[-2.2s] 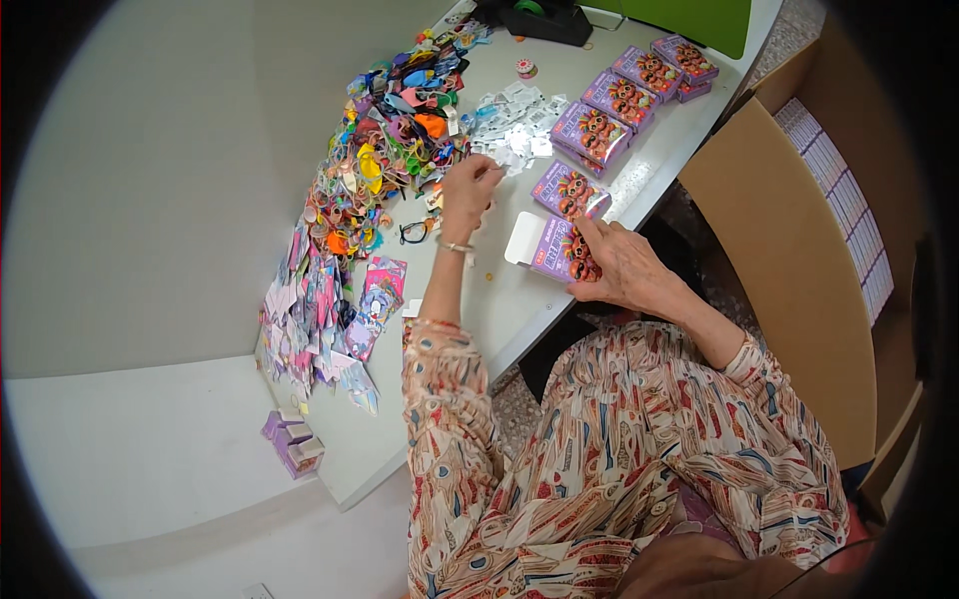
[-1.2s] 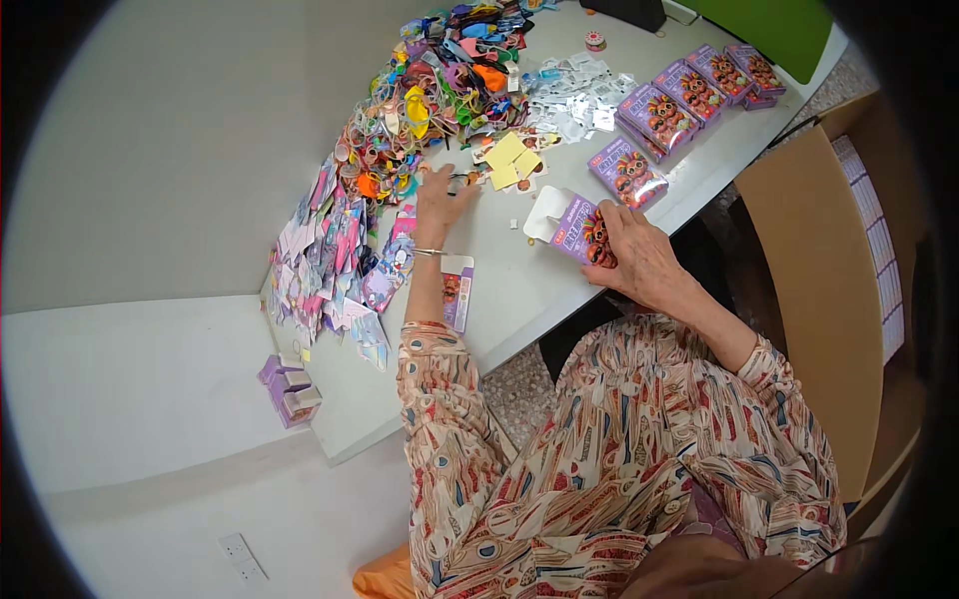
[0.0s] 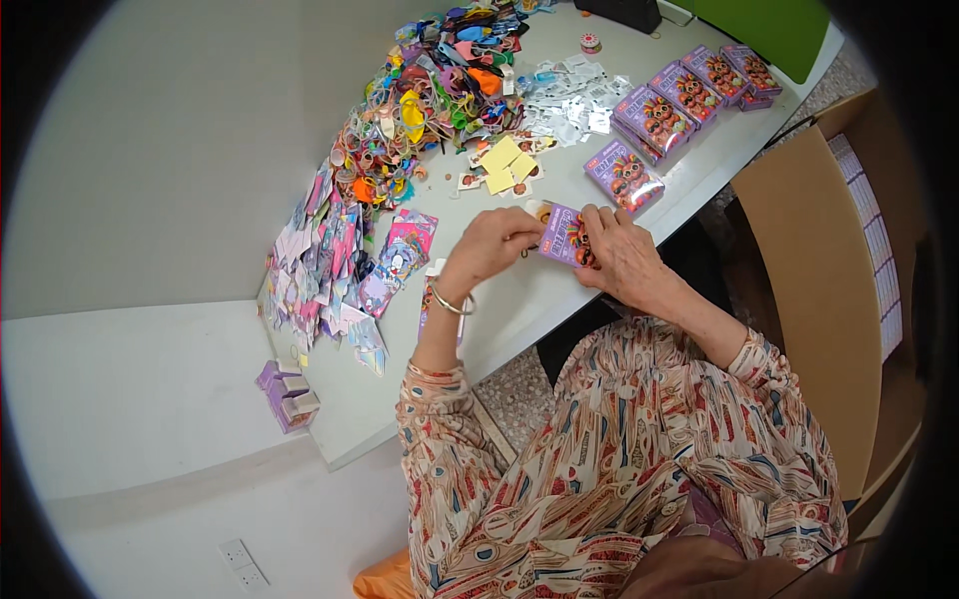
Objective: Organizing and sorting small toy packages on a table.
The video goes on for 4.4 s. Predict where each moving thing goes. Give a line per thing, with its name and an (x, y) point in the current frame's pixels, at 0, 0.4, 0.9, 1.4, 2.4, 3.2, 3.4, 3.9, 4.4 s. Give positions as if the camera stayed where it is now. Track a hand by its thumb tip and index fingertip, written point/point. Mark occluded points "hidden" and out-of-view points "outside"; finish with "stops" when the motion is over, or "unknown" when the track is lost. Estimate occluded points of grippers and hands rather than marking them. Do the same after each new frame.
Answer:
purple toy box: (568, 237) (568, 226) (567, 225) (563, 231) (570, 249) (581, 270) (587, 264) (579, 248) (578, 251)
lilac cartoon sticker packet: (397, 261) (397, 261) (397, 261) (397, 261) (397, 261) (397, 261) (397, 261) (404, 252) (372, 247)
left hand: (536, 238)/(540, 232) (472, 127)/(467, 123) (510, 176)/(504, 167) (537, 238)/(518, 213) (524, 244)/(525, 228) (536, 281)/(530, 255) (540, 275)/(532, 253) (430, 249)/(408, 258) (364, 248)/(358, 248)
right hand: (586, 274)/(590, 223) (577, 259)/(590, 203) (573, 258)/(590, 205) (564, 265)/(577, 188) (576, 277)/(573, 206) (577, 308)/(580, 230) (581, 302)/(577, 221) (580, 281)/(578, 202) (577, 281)/(578, 210)

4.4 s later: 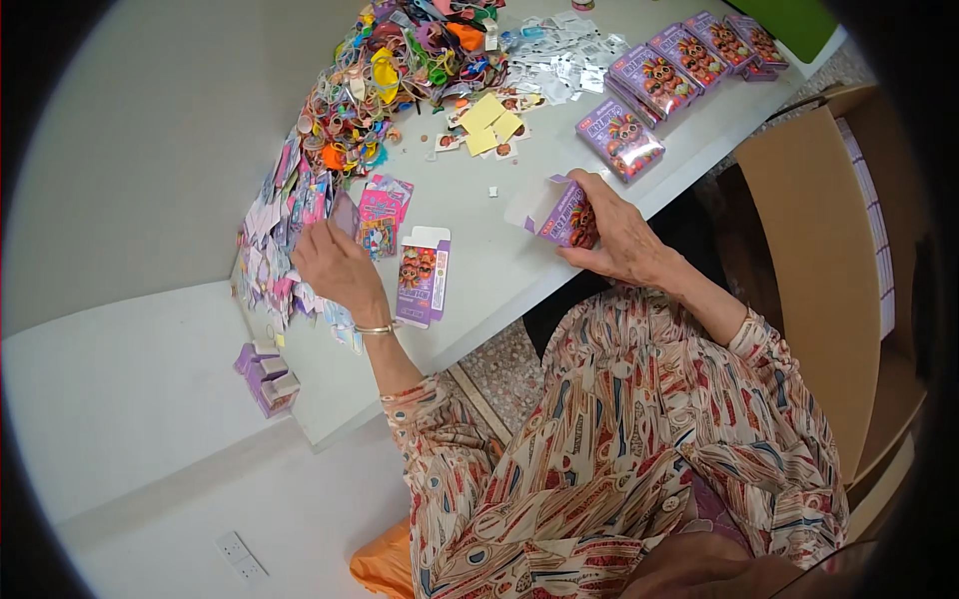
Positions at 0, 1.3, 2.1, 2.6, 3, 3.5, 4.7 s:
lilac cartoon sticker packet: (343, 217) (516, 209) (549, 192) (546, 197) hidden hidden hidden
left hand: (335, 219)/(329, 220) (479, 249)/(480, 225) (532, 229)/(537, 209) (549, 219)/(538, 192) (555, 219)/(546, 192) (556, 238)/(541, 207) (537, 215)/(535, 199)

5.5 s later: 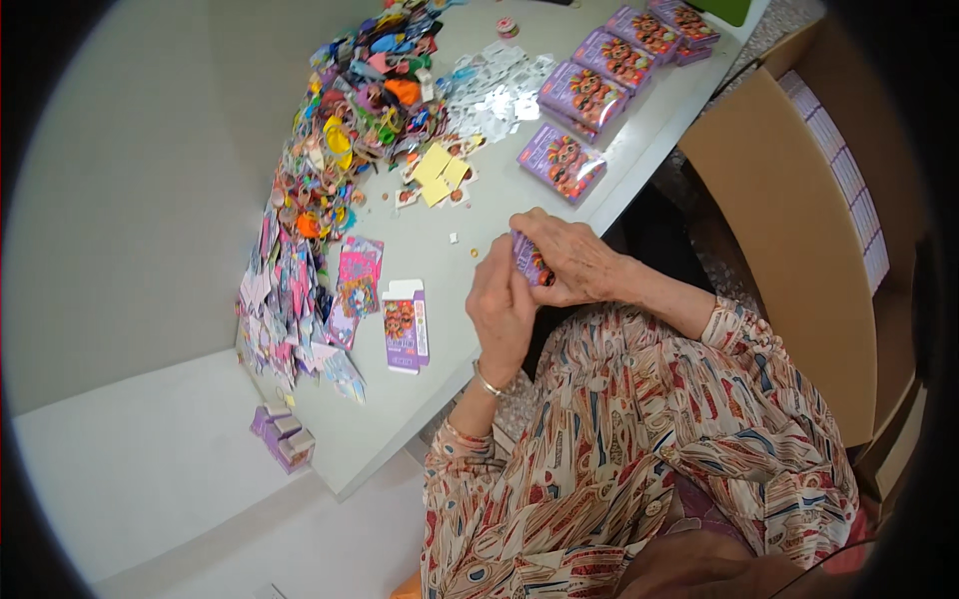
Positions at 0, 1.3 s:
purple toy box: (532, 259) (576, 176)
left hand: (516, 267)/(507, 237) (578, 211)/(553, 149)
right hand: (531, 282)/(516, 217) (595, 217)/(587, 151)

